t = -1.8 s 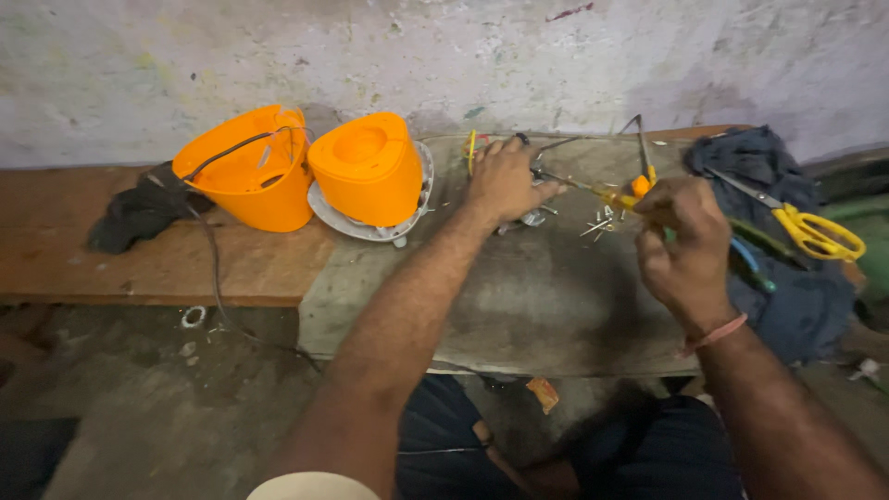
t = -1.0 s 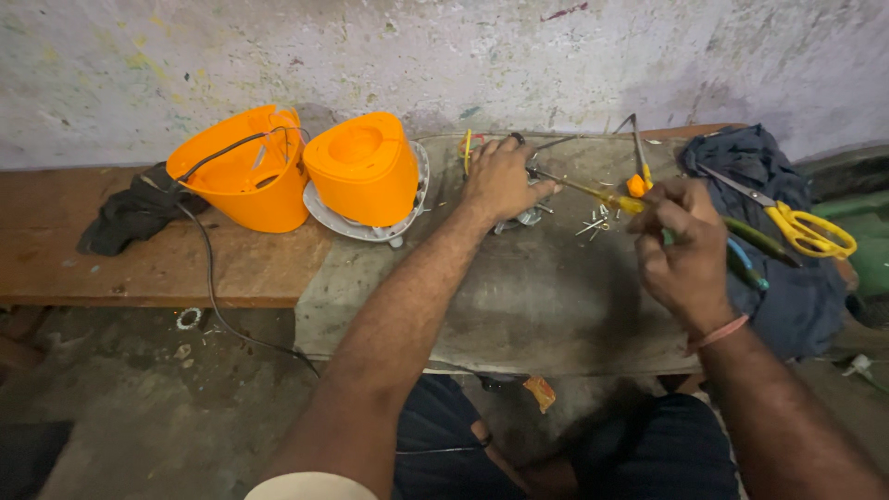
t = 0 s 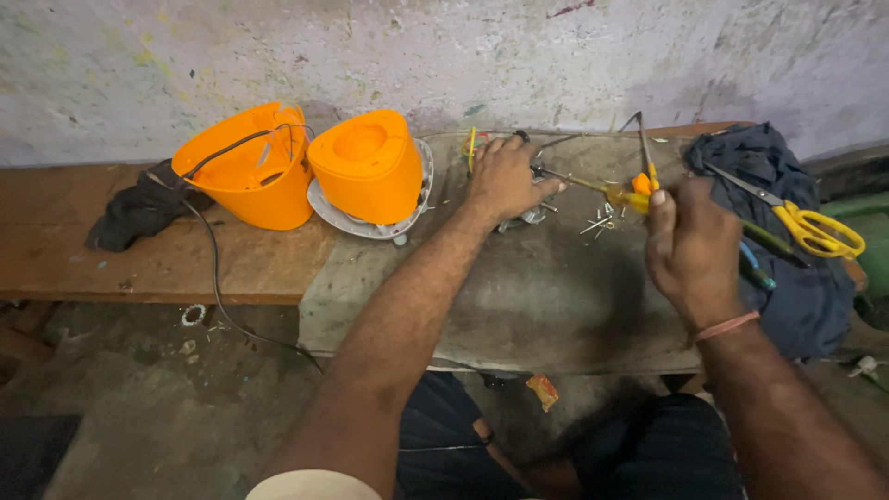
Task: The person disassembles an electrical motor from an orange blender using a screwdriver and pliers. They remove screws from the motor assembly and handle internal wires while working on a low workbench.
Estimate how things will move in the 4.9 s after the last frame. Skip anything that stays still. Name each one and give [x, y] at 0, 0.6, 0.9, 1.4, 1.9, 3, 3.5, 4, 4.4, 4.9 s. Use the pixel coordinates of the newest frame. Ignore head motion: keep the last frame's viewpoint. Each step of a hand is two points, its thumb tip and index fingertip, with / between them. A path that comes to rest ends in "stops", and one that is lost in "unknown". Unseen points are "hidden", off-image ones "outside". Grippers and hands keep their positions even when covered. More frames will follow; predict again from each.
yellow-handled screwdriver: [625, 199] [623, 197] [625, 200] [618, 204] [621, 202] [718, 180] [699, 194] [679, 208] [664, 219] [664, 219]
left hand: [560, 189]/[537, 146] [558, 188]/[536, 146] [558, 189]/[538, 147] [560, 188]/[536, 146] [558, 188]/[537, 145] [532, 194]/[505, 144] [532, 201]/[504, 155] stops
right hand: [656, 204]/[663, 197] [647, 226]/[645, 211] [651, 216]/[650, 210] [646, 228]/[645, 215] [634, 220]/[657, 201] [739, 205]/[748, 205] [582, 180]/[588, 175] [540, 162]/[556, 166] [543, 170]/[542, 171] [557, 168]/[552, 180]

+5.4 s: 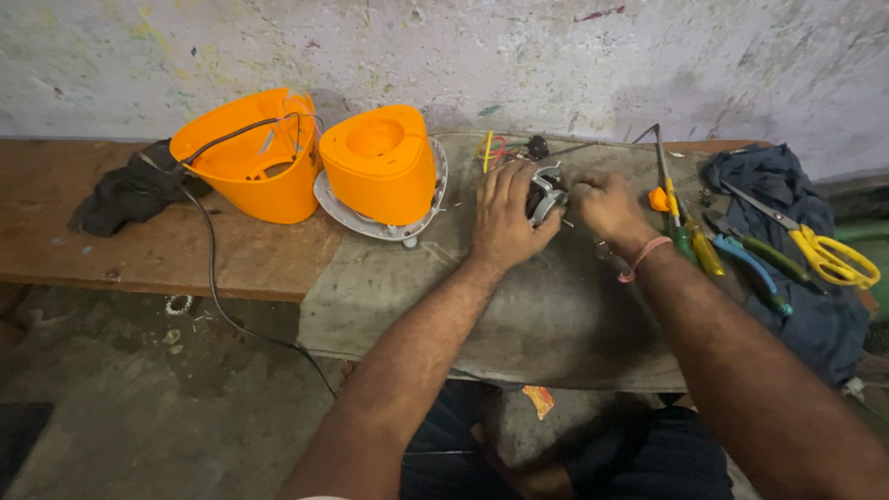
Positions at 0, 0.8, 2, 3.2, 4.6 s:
right hand: [582, 189]/[571, 194] [573, 171]/[568, 178] [568, 187]/[569, 184] [567, 185]/[570, 179] [566, 178]/[573, 181]

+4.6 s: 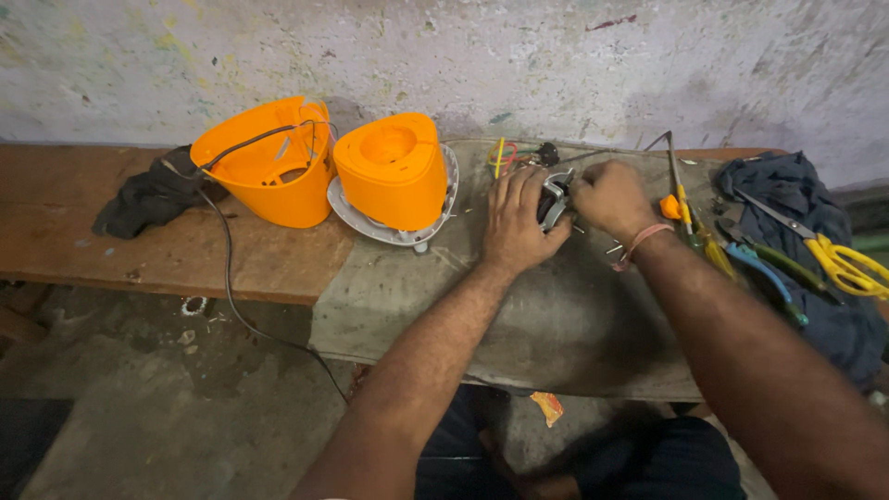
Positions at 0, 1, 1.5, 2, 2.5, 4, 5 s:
left hand: [567, 217]/[545, 169] [568, 216]/[544, 169] [568, 218]/[545, 168] [570, 216]/[548, 170] [574, 207]/[553, 151] [580, 185]/[584, 182] [579, 182]/[590, 181]
right hand: [576, 184]/[584, 187] [577, 183]/[580, 185] [578, 177]/[577, 185] [574, 180]/[577, 188] [613, 228]/[627, 223] [625, 254]/[640, 254] [622, 256]/[637, 255]

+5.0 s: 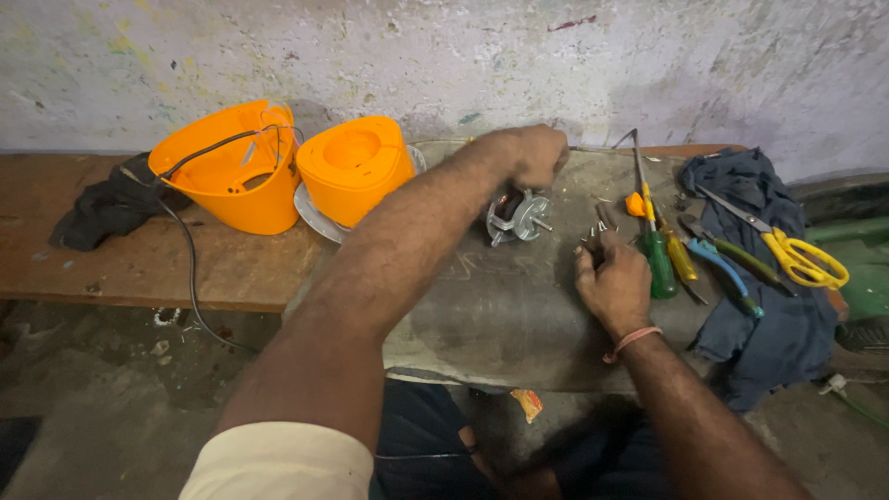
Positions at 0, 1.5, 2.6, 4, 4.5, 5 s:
right hand: [581, 250]/[594, 249] [583, 249]/[596, 248] [582, 250]/[598, 249] [581, 250]/[597, 252] [650, 238]/[681, 230] [665, 237]/[681, 227]

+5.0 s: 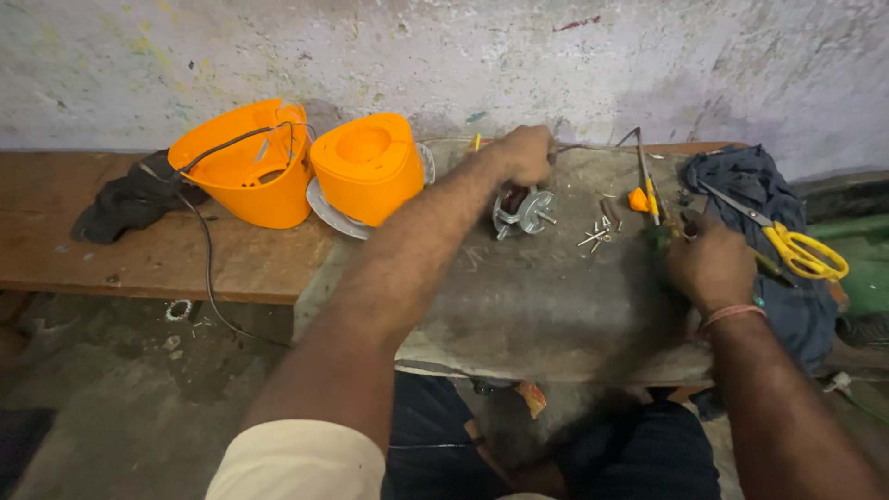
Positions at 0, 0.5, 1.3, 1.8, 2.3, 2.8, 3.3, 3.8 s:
yellow-handled screwdriver: [683, 239] [630, 245] [606, 261] stops
left hand: [544, 174]/[546, 166] [543, 177]/[543, 172] [541, 154]/[539, 156] stops
right hand: [673, 233]/[689, 224] [634, 262]/[651, 250] [546, 183]/[551, 180] [548, 183]/[547, 180] [546, 183]/[544, 174] [550, 174]/[560, 177] [551, 175]/[557, 183] [546, 173]/[549, 183]

